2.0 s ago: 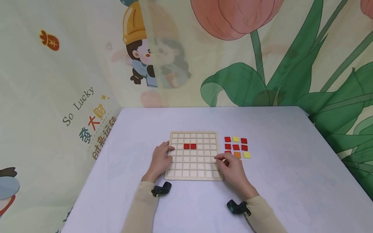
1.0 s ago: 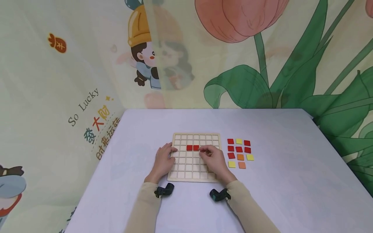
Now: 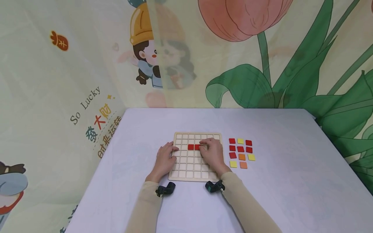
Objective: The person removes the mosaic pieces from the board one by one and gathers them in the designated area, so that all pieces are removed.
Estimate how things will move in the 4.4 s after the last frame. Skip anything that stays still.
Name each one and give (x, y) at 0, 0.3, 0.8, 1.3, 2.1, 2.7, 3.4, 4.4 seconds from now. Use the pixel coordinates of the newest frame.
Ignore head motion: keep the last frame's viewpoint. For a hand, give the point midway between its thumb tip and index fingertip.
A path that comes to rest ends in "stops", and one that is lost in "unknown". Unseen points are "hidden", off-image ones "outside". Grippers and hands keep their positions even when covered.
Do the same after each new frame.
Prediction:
red square mosaic tile: (197, 147) (197, 147) (197, 147) (197, 147) (198, 147) (202, 148) (209, 151) (226, 157)
right hand: (199, 145) (198, 145) (198, 146) (198, 147) (197, 147) (202, 147) (209, 148) (226, 156)

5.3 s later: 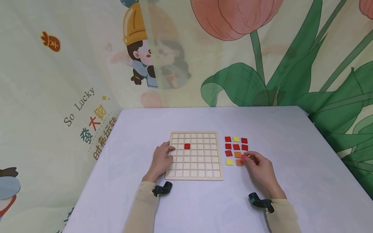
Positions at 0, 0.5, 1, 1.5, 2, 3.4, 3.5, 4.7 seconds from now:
right hand: (244, 156) (250, 161) (249, 161) (249, 161) (240, 155) (192, 150) (190, 149) (186, 147)

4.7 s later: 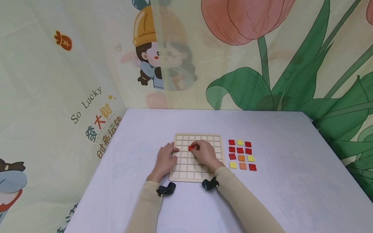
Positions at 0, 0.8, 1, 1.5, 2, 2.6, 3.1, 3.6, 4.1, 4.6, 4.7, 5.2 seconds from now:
red square mosaic tile: (191, 148) (191, 148) (191, 148) (191, 148) (194, 147) (209, 148) (217, 151) (235, 147) (250, 148) (258, 150) stops
right hand: (191, 149) (191, 148) (191, 148) (189, 148) (195, 146) (209, 147) (218, 149) (236, 146) (252, 145) (261, 148) stops

